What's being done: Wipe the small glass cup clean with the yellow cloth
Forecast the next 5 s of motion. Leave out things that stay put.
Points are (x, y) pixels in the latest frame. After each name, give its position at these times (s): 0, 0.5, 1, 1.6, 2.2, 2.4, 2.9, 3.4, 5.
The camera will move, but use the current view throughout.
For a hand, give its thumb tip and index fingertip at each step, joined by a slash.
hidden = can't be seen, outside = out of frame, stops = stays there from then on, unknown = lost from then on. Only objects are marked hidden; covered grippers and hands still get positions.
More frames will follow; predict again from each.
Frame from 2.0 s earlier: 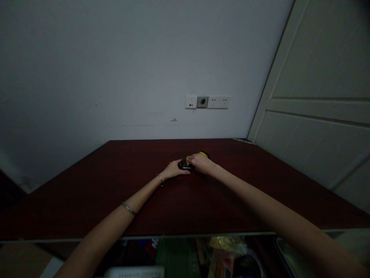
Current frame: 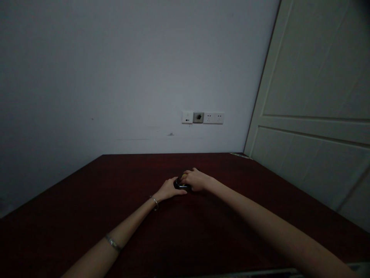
yellow cloth: (186, 177) (187, 181) (188, 185) (198, 175) (189, 174) (184, 177) (166, 166) (185, 177) (178, 170)
left hand: (186, 192)/(183, 181) (186, 192)/(183, 182) (187, 192)/(183, 183) (186, 192)/(181, 177) (179, 177)/(178, 165) (181, 174)/(180, 168) (169, 160)/(170, 157) (184, 178)/(189, 177) (185, 166)/(181, 166)
right hand: (190, 187)/(182, 186) (186, 190)/(186, 185) (187, 182)/(184, 184) (201, 173)/(195, 169) (191, 171)/(192, 165) (186, 175)/(187, 169) (188, 182)/(189, 164) (183, 193)/(184, 172) unknown

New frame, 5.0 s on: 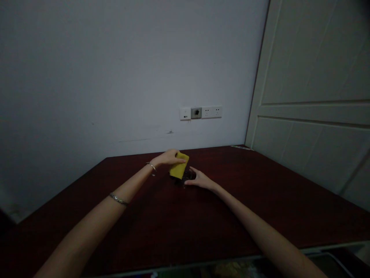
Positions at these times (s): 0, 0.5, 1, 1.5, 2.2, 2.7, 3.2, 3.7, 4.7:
yellow cloth: (179, 167) (188, 160) (187, 171) (190, 180) (186, 167) (188, 171) (198, 165) (200, 170) (201, 165)
left hand: (186, 162)/(181, 162) (185, 156)/(185, 153) (187, 191)/(181, 165) (188, 189)/(184, 171) (188, 189)/(184, 173) (188, 189)/(184, 174) (188, 188)/(183, 172) (189, 189)/(183, 170) (190, 186)/(184, 172)

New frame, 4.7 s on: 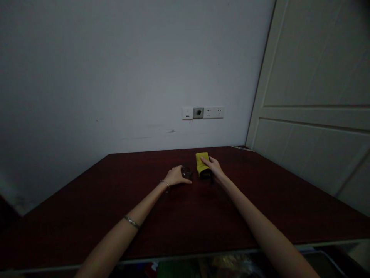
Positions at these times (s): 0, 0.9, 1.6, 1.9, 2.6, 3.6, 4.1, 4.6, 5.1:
yellow cloth: (203, 164) (191, 168) (190, 167) (188, 166) (192, 171) (191, 169) (191, 165) (193, 166) (194, 169)
left hand: (191, 183)/(186, 170) (187, 181)/(183, 162) (191, 183)/(184, 163) (190, 183)/(184, 163) (192, 186)/(186, 164) (193, 186)/(187, 165) (193, 182)/(187, 163) stops
right hand: (201, 158)/(200, 157) (190, 164)/(186, 157) (186, 165)/(182, 160) (185, 169)/(182, 162) (189, 163)/(186, 159) (189, 171)/(185, 163) (193, 165)/(189, 158) (194, 163)/(190, 157) (193, 164)/(189, 159)

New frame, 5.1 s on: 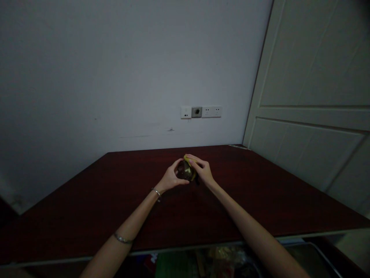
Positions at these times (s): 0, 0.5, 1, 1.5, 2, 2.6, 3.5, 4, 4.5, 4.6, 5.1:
left hand: (189, 183)/(185, 159) (189, 183)/(186, 160) (191, 186)/(188, 162) (190, 180)/(184, 160) (188, 172)/(184, 161) (188, 174)/(184, 161) (191, 180)/(187, 164) (191, 179)/(185, 162) (188, 176)/(184, 161) (188, 175)/(185, 162) (187, 173)/(186, 162)

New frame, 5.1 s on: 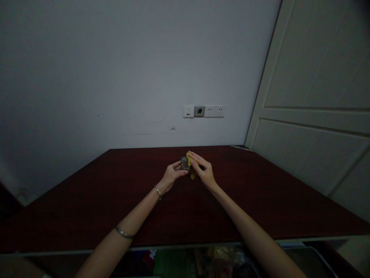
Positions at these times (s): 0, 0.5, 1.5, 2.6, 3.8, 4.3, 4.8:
left hand: (188, 172)/(187, 161) (188, 171)/(186, 161) (189, 176)/(185, 162) (186, 167)/(188, 166) (188, 179)/(183, 163) (191, 182)/(185, 164) (191, 181)/(185, 163)
right hand: (192, 163)/(188, 155) (189, 165)/(186, 156) (189, 164)/(186, 157) (184, 176)/(188, 153) (190, 163)/(184, 156) stops

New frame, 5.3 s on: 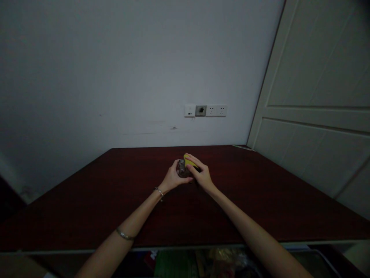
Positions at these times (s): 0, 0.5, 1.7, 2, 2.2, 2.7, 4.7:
yellow cloth: (190, 163) (191, 163) (191, 163) (189, 164) (190, 166) (188, 165) (182, 159)
right hand: (189, 165)/(186, 158) (190, 166)/(186, 158) (189, 165)/(187, 157) (187, 170)/(183, 160) (188, 164)/(185, 157) (186, 172)/(182, 164) (178, 165)/(174, 158)

